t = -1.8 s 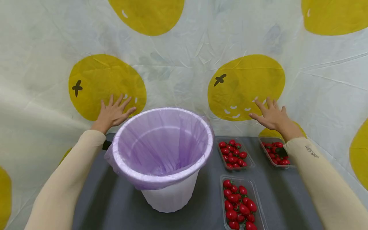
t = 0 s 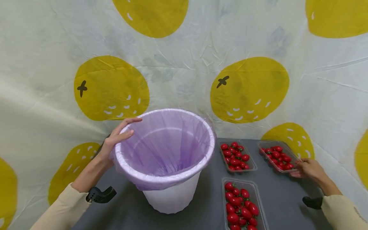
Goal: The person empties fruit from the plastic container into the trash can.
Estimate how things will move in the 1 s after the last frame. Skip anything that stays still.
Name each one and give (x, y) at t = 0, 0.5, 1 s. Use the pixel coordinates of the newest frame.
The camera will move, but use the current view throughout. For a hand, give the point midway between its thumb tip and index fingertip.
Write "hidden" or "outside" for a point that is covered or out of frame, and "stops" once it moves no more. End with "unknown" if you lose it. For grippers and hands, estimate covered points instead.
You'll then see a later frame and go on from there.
clear plastic tomato container: (279, 157) (274, 142) hidden
right hand: (301, 163) (295, 144) unknown

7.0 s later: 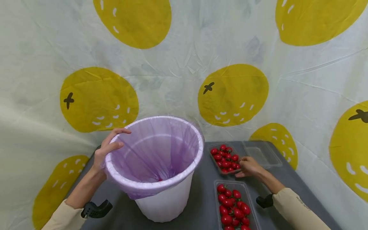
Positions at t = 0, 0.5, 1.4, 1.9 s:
clear plastic tomato container: (226, 159) (227, 156) (232, 126) hidden
right hand: (243, 164) (245, 157) (253, 126) unknown

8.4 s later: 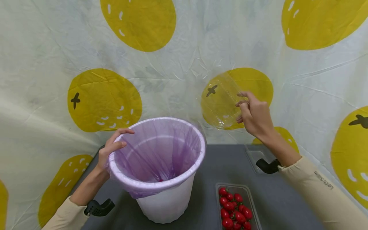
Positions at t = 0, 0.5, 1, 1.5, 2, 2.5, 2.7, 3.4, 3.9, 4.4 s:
clear plastic tomato container: (221, 100) (233, 117) (236, 136) (234, 157) (230, 161) (227, 162) stops
right hand: (244, 97) (255, 120) (256, 139) (251, 154) (248, 163) (247, 172) (244, 173) (251, 174) (243, 193) (242, 193)

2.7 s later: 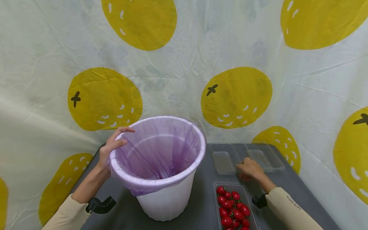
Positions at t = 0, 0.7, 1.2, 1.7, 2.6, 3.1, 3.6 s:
clear plastic tomato container: (235, 208) (235, 208) (235, 208) (236, 207) (245, 176) (246, 147) hidden
right hand: (243, 171) (250, 172) (243, 190) (241, 190) (249, 156) (252, 128) unknown

